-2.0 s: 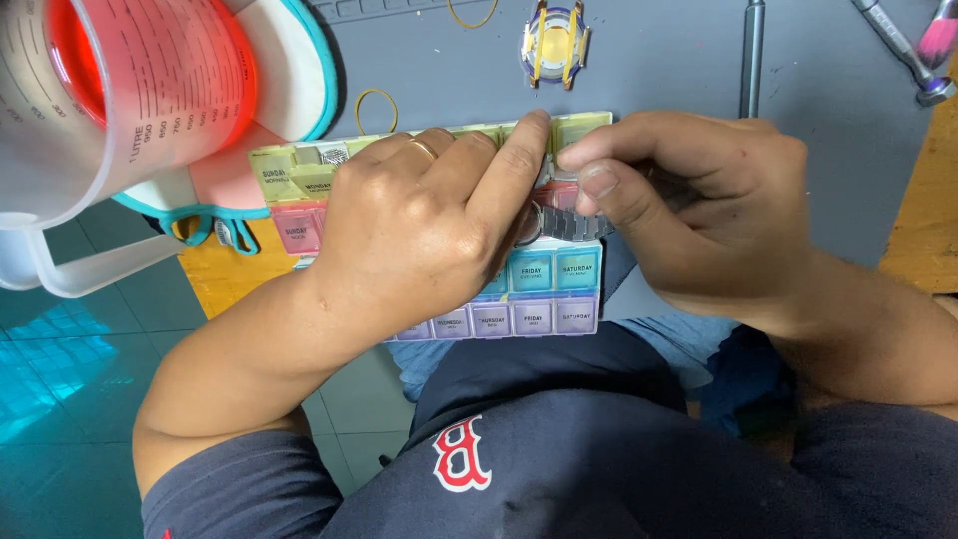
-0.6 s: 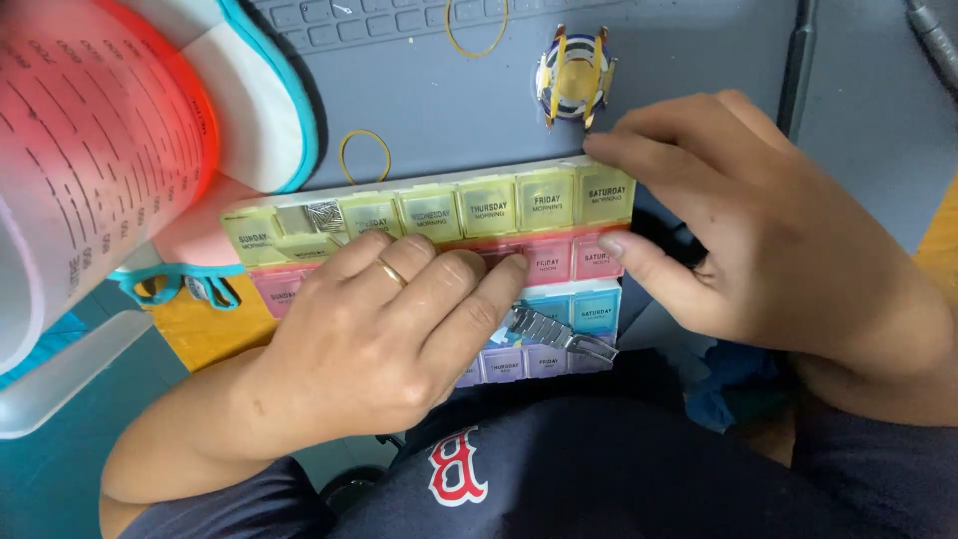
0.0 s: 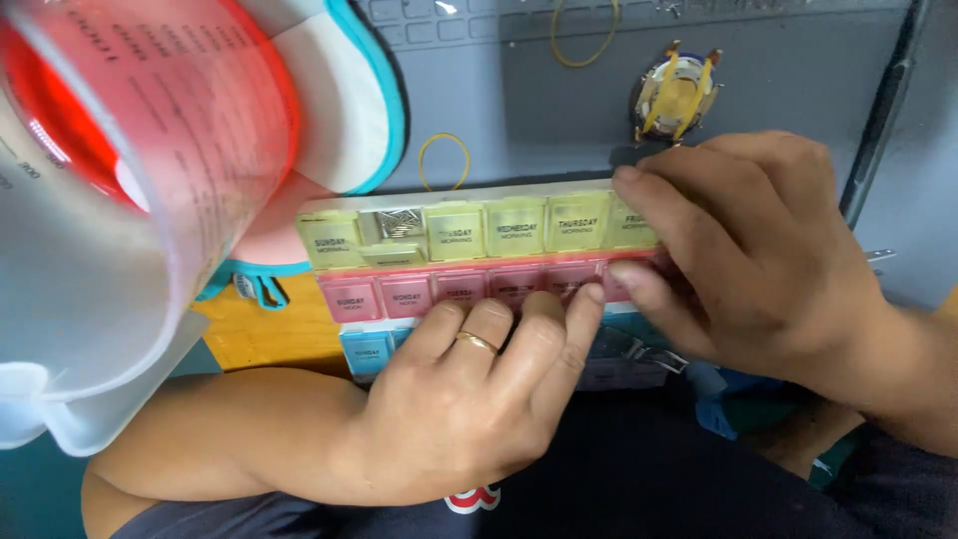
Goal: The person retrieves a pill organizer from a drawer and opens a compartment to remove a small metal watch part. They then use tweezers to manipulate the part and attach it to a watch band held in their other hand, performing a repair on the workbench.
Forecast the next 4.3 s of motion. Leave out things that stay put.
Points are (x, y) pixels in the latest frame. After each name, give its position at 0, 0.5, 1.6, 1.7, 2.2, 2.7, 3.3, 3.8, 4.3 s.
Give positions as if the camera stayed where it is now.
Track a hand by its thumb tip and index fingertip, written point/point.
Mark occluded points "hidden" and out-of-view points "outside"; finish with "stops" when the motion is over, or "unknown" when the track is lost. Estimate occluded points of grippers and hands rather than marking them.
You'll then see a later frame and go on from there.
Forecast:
multicolored weekly pill organizer: (501, 287) (463, 286) (496, 299) (501, 297) (527, 296) (489, 319) (485, 321) stops
metal watch band with case: (621, 347) (581, 366) (590, 371) (600, 369) (629, 366) (563, 392) (548, 393) (536, 390) (543, 385)
metal tweezers: (879, 256) (879, 256) (879, 256) (879, 256) (871, 290) hidden (326, 329) (345, 319) (233, 367)
left hand: (567, 332)/(591, 280) (509, 334)/(532, 294) (508, 358)/(555, 298) (511, 356)/(561, 297) (537, 361)/(593, 293) (512, 360)/(524, 323) (481, 381)/(495, 367) (478, 387)/(503, 342) (482, 388)/(511, 348)
right hand: (624, 272)/(630, 183) (496, 234)/(464, 166) outside outside (832, 288)/(850, 244) (645, 249)/(691, 275) (429, 265)/(451, 240) (448, 258)/(458, 237) (427, 260)/(459, 255)

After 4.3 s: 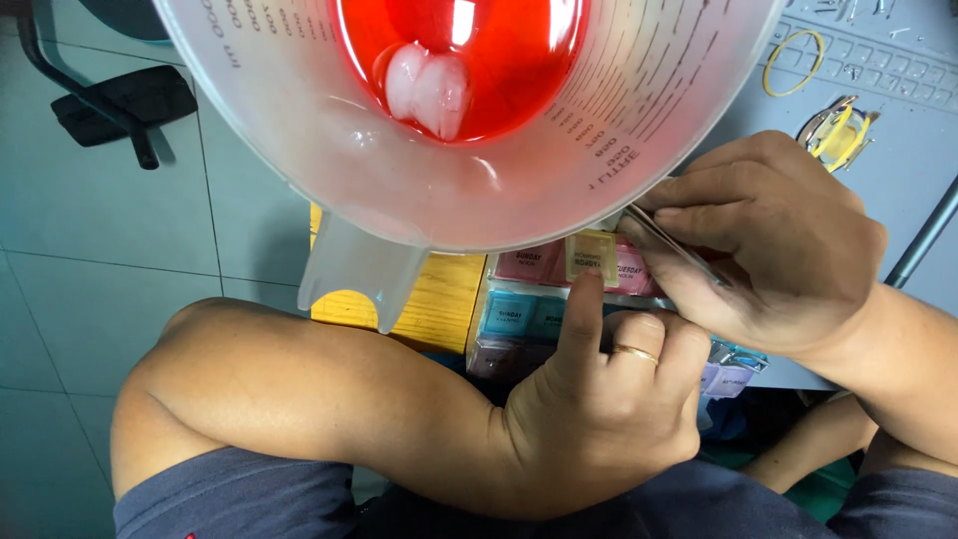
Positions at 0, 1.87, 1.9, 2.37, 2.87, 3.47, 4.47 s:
multicolored weekly pill organizer: (647, 292) (696, 298) stops
metal watch band with case: (730, 356) (894, 428) (899, 440) (940, 387) outside outside outside
metal tweezers: (677, 246) hidden hidden hidden outside outside outside
left hand: (666, 353)/(679, 325) outside/(876, 349) outside/(876, 345) outside outside outside outside

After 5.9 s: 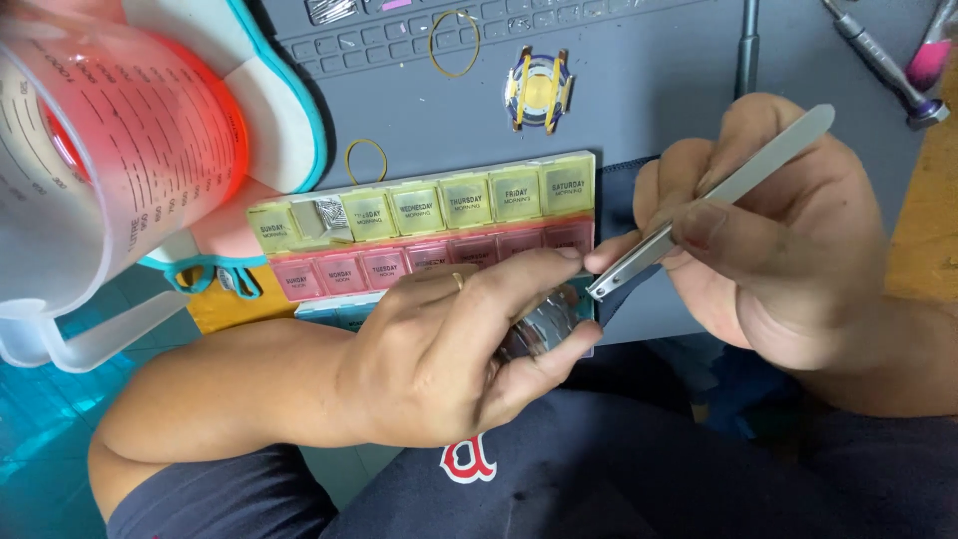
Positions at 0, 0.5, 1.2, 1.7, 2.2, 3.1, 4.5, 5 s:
metal watch band with case: (539, 322) (515, 529) (571, 263) (531, 262) (534, 269) (535, 267) (517, 268) (485, 268)
metal tweezers: (711, 202) (870, 180) (820, 153) (707, 205) (704, 212) (701, 209) hidden hidden
left hand: (589, 335)/(563, 252) outside/(548, 431) (571, 309)/(576, 235) (562, 302)/(546, 180) (565, 312)/(556, 190) (564, 306)/(558, 194) (468, 317)/(483, 250) (569, 330)/(559, 265)
right hand: (674, 219)/(711, 200) (867, 187)/(869, 172) (805, 152)/(835, 136) (684, 220)/(716, 190) (678, 224)/(715, 202) (678, 225)/(710, 198) unknown

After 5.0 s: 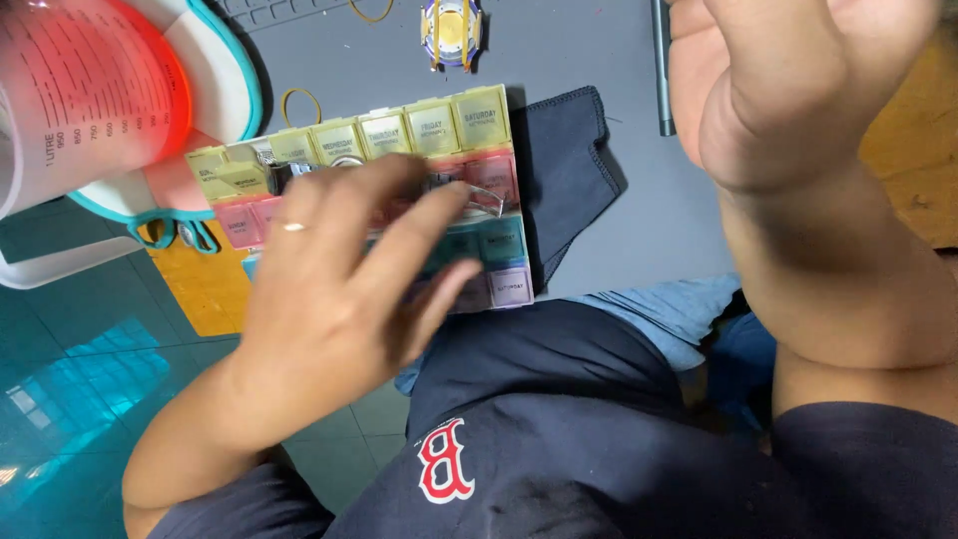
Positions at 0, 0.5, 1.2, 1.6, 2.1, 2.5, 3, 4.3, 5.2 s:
metal watch band with case: (359, 172) (437, 167) (391, 121) (384, 117) (381, 128) (370, 142) (382, 137) (401, 142) (384, 132)
metal tweezers: hidden outside (640, 82) (637, 72) (638, 76) (640, 72) (650, 74) (651, 90) (627, 65)
left hand: (458, 243)/(433, 170) (491, 177)/(490, 166) (430, 128)/(446, 122) (439, 132)/(437, 124) (445, 139)/(441, 124) (444, 142)/(441, 121) (443, 140)/(439, 119) (472, 133)/(426, 123) (425, 128)/(429, 116)

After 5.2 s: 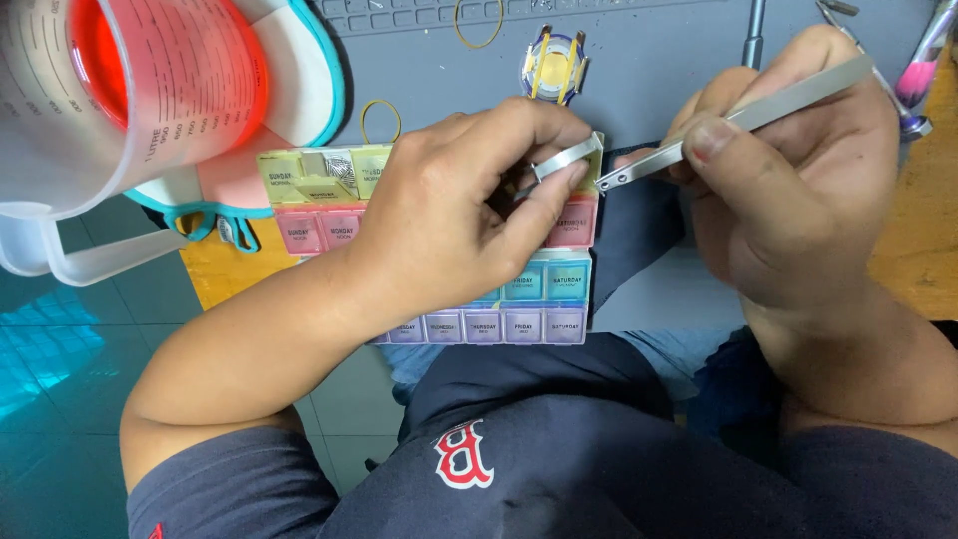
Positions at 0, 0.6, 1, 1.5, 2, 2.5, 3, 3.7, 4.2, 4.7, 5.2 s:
multicolored weekly pill organizer: (437, 243) (437, 243) (437, 243) (437, 243) (437, 243) (437, 243) (437, 243) (444, 256) (430, 220) (431, 232) (455, 476)
metal watch band with case: (546, 168) (202, 335) (168, 304) (250, 297) (263, 299) (509, 193) (787, 73) (795, 119) stops
metal tweezers: (737, 123) (658, 140) (444, 62) (580, 165) (638, 125) (676, 99) stops
wooden desk drawer: hidden hidden hidden hidden hidden hidden hidden hidden (577, 361) (561, 423) (561, 423)
left hand: (570, 165)/(577, 154) outside (62, 322)/(70, 313) (89, 325)/(95, 318) (114, 356)/(135, 340) outside (282, 389)/(294, 360) (490, 306)/(514, 288) (460, 402)/(478, 384) (348, 394)/(266, 343) (325, 526)/(317, 521)
right hand: (702, 124)/(750, 119) (573, 155)/(630, 135) (350, 99)/(370, 110) (368, 202)/(399, 206) (410, 237)/(415, 220) (522, 456)/(500, 341) (789, 160)/(779, 116) (568, 370)/(600, 297) (571, 341)/(582, 293) (549, 328)/(574, 305) outside/(549, 437)

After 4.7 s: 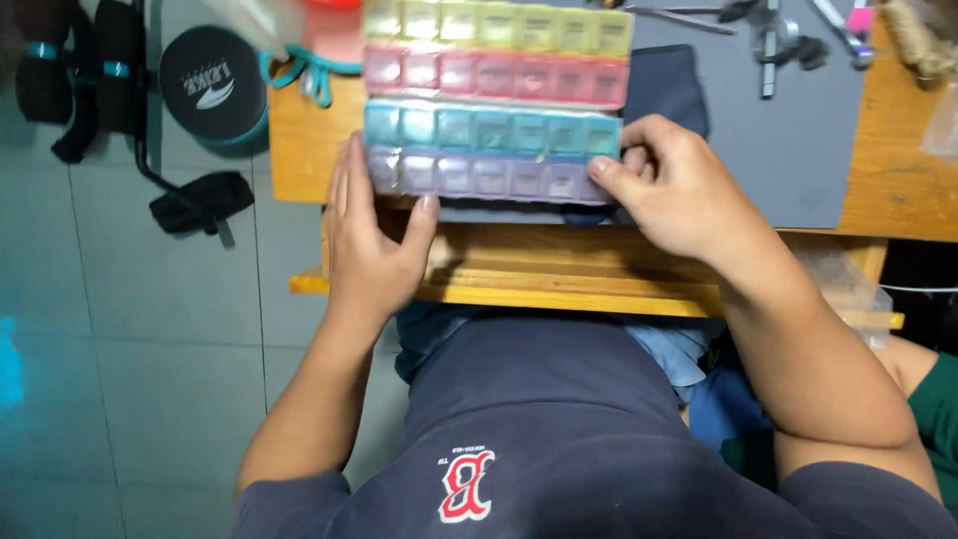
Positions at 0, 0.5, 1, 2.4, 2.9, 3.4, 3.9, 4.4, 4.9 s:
multicolored weekly pill organizer: (494, 102) (489, 349) (483, 251) hidden hidden hidden hidden hidden hidden
metal watch band with case: (778, 37) (778, 37) (778, 37) (778, 37) (778, 37) (778, 37) outside outside outside
dark navy cloth: (666, 90) (666, 90) (666, 90) (689, 301) hidden hidden hidden hidden hidden
wooden desk drawer: (599, 273) (599, 273) (599, 273) (596, 248) (616, 245) (621, 222) hidden hidden hidden
left hand: (419, 199)/(357, 135) (359, 369)/(351, 365) (394, 289)/(376, 247) (519, 266)/(477, 236) (548, 287)/(566, 295) (553, 242)/(556, 240) (559, 241)/(546, 248) (690, 23)/(655, 19) outside
right hand: (599, 162)/(617, 154) (595, 412)/(590, 286) (568, 292)/(560, 228) (733, 291)/(715, 288) unknown

